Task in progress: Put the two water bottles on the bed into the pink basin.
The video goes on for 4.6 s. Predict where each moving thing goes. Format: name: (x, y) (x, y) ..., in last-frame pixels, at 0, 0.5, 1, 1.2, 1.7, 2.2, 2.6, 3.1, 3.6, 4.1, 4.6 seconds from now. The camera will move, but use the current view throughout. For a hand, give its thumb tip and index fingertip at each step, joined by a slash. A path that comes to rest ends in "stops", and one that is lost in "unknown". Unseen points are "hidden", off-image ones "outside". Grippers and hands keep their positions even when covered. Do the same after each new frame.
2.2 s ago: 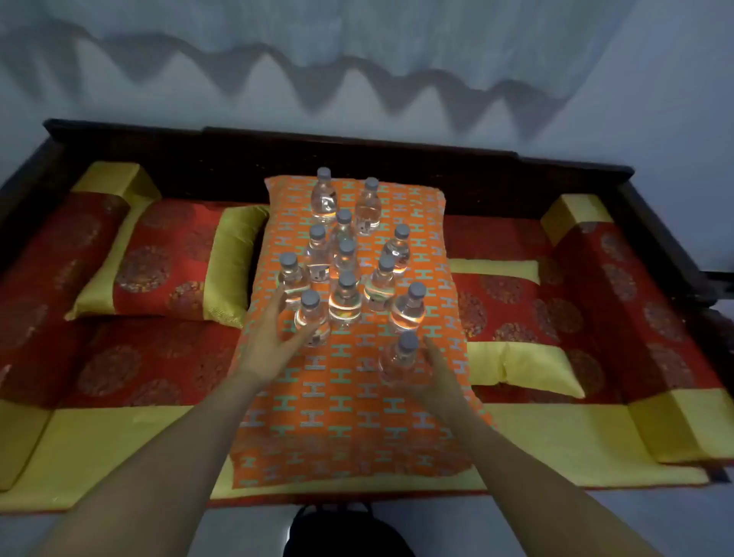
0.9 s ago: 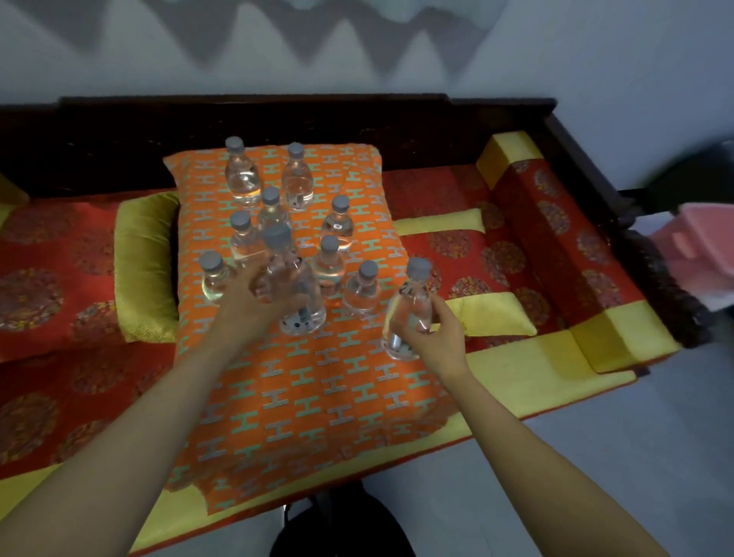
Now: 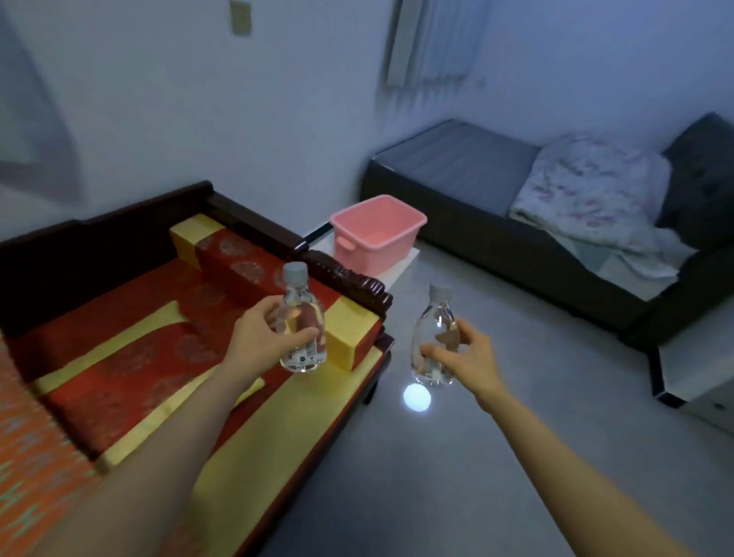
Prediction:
clear water bottle with grey cap: (300, 323) (420, 250) (435, 206) (431, 196) (406, 187) (380, 206) (371, 220) (375, 223) (375, 221) (381, 212) (382, 211)
clear water bottle with grey cap: (436, 341) (522, 271) (508, 211) (500, 193) (457, 175) (404, 198) (391, 217) (387, 212) (390, 211) (390, 209) (392, 204)
left hand: (316, 334)/(299, 308) (435, 258)/(415, 239) (448, 210)/(424, 199) (443, 199)/(420, 190) (417, 188)/(394, 183) (390, 210)/(373, 205) (380, 223)/(365, 219) (381, 224)/(370, 220) (383, 223)/(369, 217) (384, 214)/(381, 208) (387, 210)/(376, 206)
right hand: (420, 347)/(435, 325) (511, 278)/(521, 268) (501, 215)/(506, 207) (494, 199)/(498, 190) (455, 181)/(454, 170) (402, 204)/(401, 196) (389, 222)/(389, 212) (383, 216)/(384, 209) (392, 209)/(389, 209) (393, 206)/(391, 207) (393, 200)/(392, 200)

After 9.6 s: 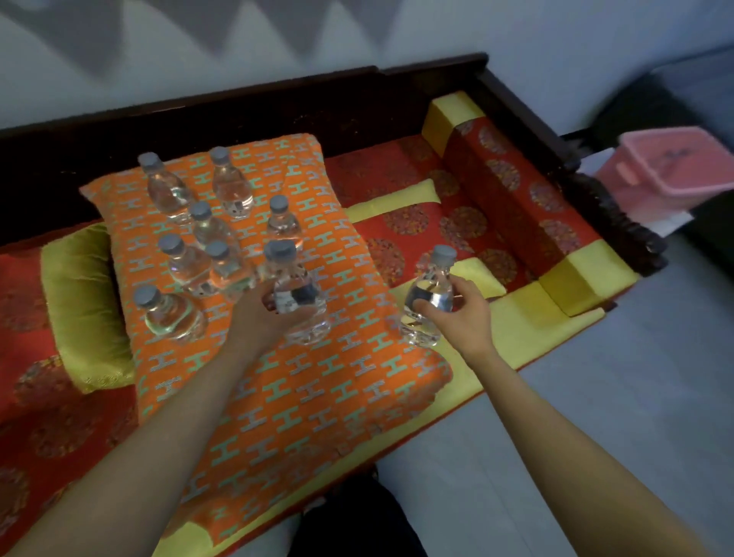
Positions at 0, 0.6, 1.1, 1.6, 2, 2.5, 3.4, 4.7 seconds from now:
clear water bottle with grey cap: (296, 296) (550, 241) (730, 257) outside outside outside (670, 164) (640, 178)
clear water bottle with grey cap: (428, 300) (711, 296) outside outside outside outside outside (697, 179)
left hand: (315, 308)/(300, 285) (575, 261)/(561, 232) outside outside outside outside (699, 165)/(672, 155) (664, 175)/(646, 162)
right hand: (416, 302)/(432, 284) (695, 294)/(721, 272) outside outside outside outside outside (708, 174)/(701, 171)

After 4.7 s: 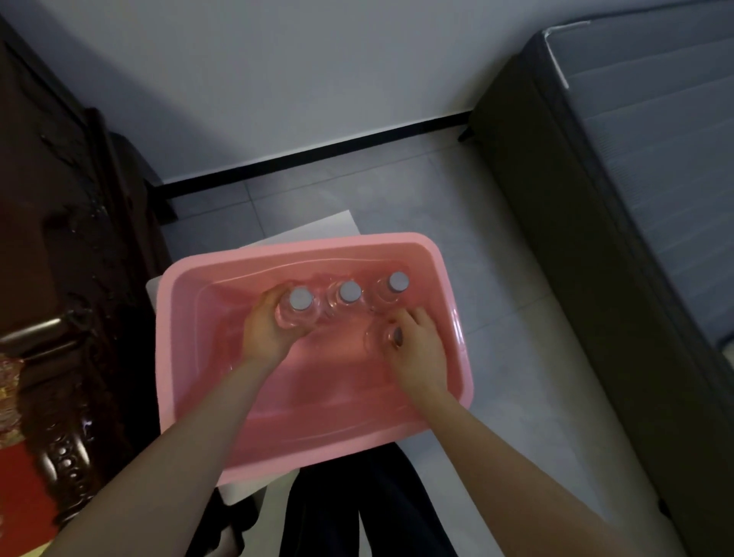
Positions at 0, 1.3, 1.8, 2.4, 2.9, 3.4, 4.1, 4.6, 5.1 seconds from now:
clear water bottle with grey cap: (387, 336) (387, 331) (396, 329) (401, 325) stops
left hand: (318, 323)/(297, 285) (318, 301)/(310, 277) (309, 312)/(293, 268) unknown
right hand: (396, 340)/(389, 327) (401, 335)/(391, 318) (400, 326)/(399, 296) unknown

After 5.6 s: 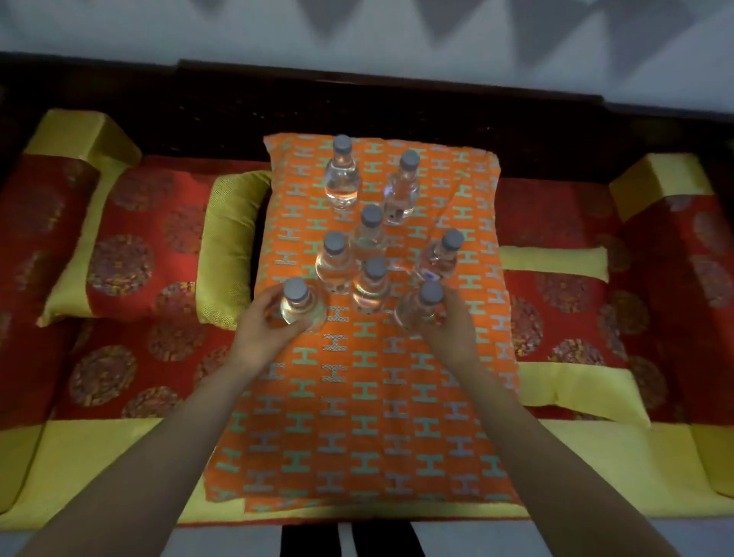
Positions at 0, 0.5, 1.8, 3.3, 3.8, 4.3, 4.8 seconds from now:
clear water bottle with grey cap: (300, 303) (302, 302) (669, 418) outside outside outside outside
clear water bottle with grey cap: (419, 307) (421, 308) outside outside outside outside outside
left hand: (311, 323)/(294, 287) (322, 325)/(301, 279) (701, 459)/(705, 427) outside outside outside outside
right hand: (404, 314)/(414, 289) (396, 319)/(424, 290) outside outside outside outside outside

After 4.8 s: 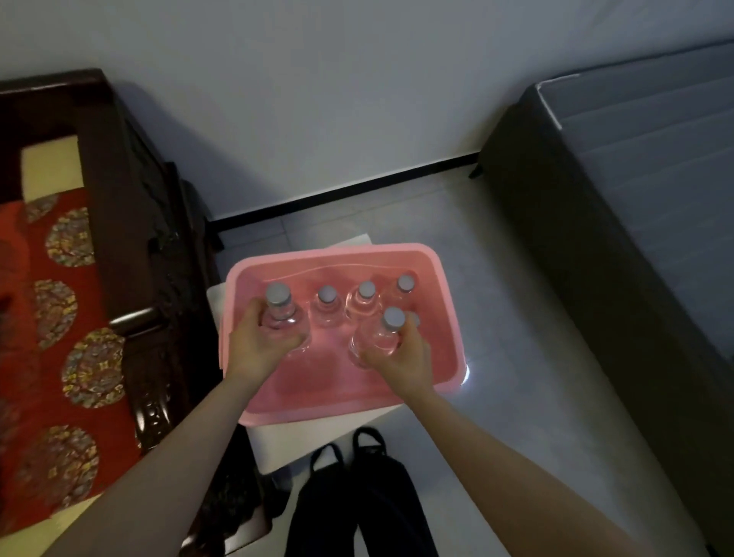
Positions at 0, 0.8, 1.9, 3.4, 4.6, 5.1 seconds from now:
clear water bottle with grey cap: (284, 319) (289, 308) (290, 303) hidden hidden hidden
clear water bottle with grey cap: (377, 338) (360, 332) (363, 329) hidden hidden hidden
left hand: (309, 332)/(279, 309) (313, 317)/(287, 298) (295, 306)/(295, 293) unknown
right hand: (354, 346)/(384, 323) (357, 348)/(363, 326) (379, 330)/(367, 325) unknown

